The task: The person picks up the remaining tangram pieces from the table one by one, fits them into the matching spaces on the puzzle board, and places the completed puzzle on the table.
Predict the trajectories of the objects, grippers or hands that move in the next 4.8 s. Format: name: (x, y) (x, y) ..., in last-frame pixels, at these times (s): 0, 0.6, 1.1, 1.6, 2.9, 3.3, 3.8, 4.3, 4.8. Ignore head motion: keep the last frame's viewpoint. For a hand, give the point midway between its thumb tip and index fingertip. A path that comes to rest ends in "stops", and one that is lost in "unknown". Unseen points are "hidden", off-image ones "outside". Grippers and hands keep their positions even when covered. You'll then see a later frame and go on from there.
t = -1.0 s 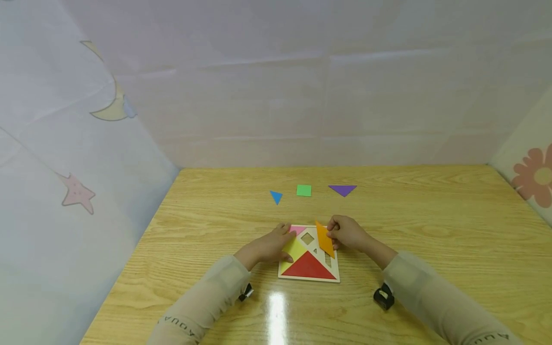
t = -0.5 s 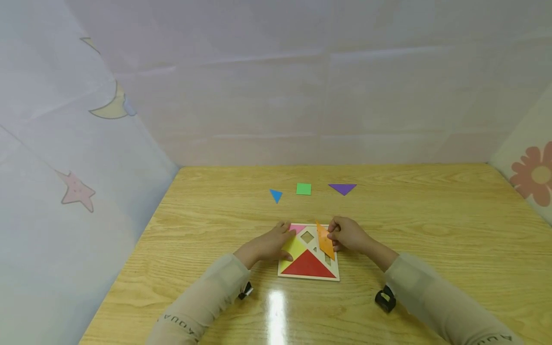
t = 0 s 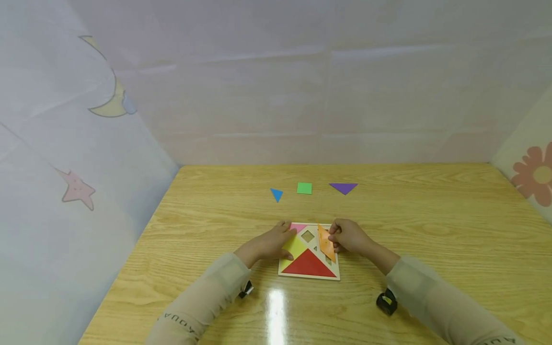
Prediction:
orange parallelogram tangram piece: (326, 243) (327, 247) (327, 249) (328, 251) (327, 255) stops

